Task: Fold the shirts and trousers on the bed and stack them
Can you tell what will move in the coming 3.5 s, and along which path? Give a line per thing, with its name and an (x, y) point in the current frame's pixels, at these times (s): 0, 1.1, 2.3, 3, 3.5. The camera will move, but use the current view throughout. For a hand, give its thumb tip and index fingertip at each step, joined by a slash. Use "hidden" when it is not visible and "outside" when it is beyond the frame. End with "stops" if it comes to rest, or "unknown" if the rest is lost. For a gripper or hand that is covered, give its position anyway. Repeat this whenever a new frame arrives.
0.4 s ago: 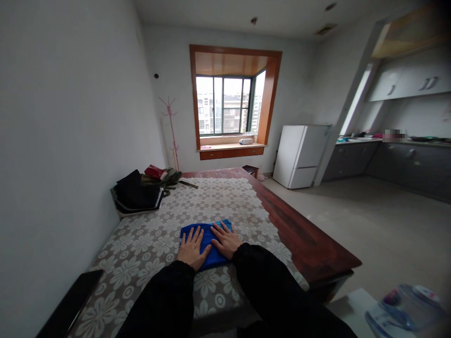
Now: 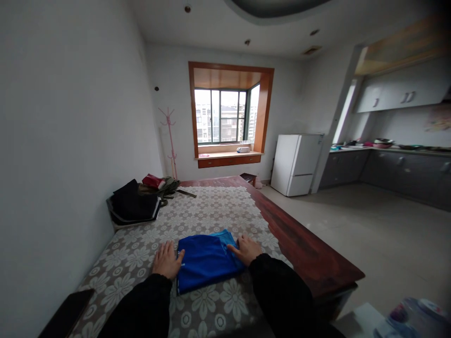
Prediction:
blue folded shirt: (207, 260) (204, 258) (258, 210) (257, 205) (257, 205)
left hand: (182, 250)/(175, 243) (178, 235)/(178, 234) stops
right hand: (228, 246)/(236, 245) (226, 250)/(217, 234) (273, 206)/(267, 198) (233, 201)/(232, 199) (147, 211)/(152, 213)

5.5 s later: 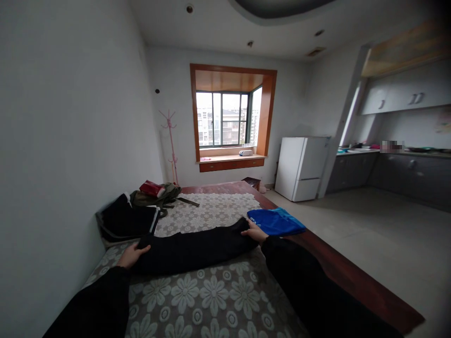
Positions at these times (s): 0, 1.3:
black sleeveless shirt with chest logo: (194, 249) (205, 242)
left hand: (151, 240)/(148, 239) (141, 255)/(138, 254)
right hand: (240, 231)/(239, 222) (266, 236)/(265, 235)

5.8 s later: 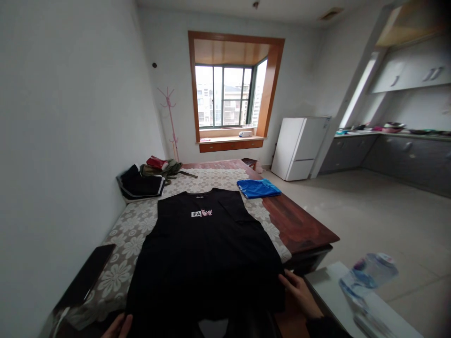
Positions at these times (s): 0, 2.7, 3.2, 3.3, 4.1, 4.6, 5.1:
black sleeveless shirt with chest logo: (204, 249) (207, 238) (202, 227) stops
right hand: (279, 276)/(275, 274) (250, 214)/(249, 215) (234, 191)/(236, 190) (235, 190)/(235, 189) (231, 189)/(230, 189) (222, 192)/(220, 190) (213, 192)/(214, 187)

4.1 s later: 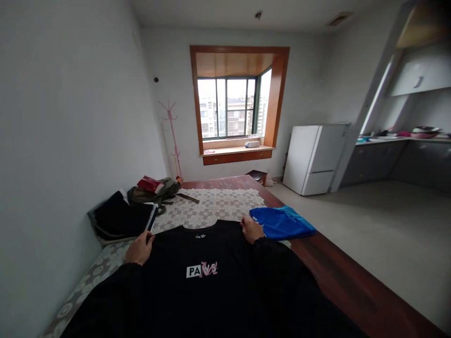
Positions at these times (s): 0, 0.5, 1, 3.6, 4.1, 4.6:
black sleeveless shirt with chest logo: (204, 293) (205, 291) (205, 291) outside outside outside
left hand: (152, 237)/(152, 238) (159, 239)/(162, 237) (177, 245)/(178, 232) unknown
right hand: (242, 224)/(241, 224) (230, 230)/(227, 225) (217, 230)/(218, 219) unknown

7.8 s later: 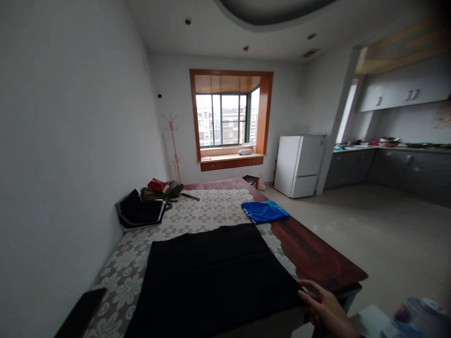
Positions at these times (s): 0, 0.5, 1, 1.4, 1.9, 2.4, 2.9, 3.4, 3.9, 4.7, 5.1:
black sleeveless shirt with chest logo: (211, 277) (212, 284) (211, 267) (206, 258) stops
right hand: (296, 289)/(295, 286) (309, 316)/(302, 303) (293, 255)/(290, 255) (254, 227)/(254, 226) (253, 227)/(253, 224) (211, 255)/(208, 242) (210, 254)/(208, 241) (240, 242)/(239, 231) (251, 240)/(248, 230) stops

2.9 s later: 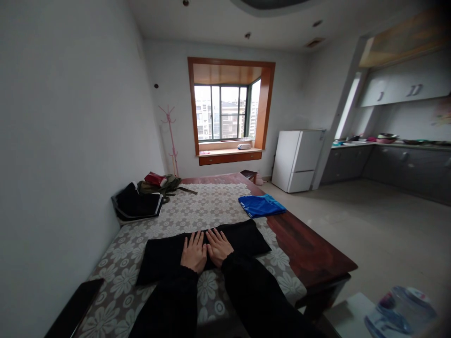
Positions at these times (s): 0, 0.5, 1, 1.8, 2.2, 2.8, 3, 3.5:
left hand: (204, 247)/(203, 234) (168, 251)/(164, 240) (166, 250)/(162, 240) (167, 252)/(163, 241) (167, 251)/(161, 241) (167, 251)/(162, 242) (167, 251)/(160, 241) (159, 248)/(154, 242)
right hand: (207, 246)/(205, 234) (236, 235)/(236, 225) (247, 233)/(245, 224) stops

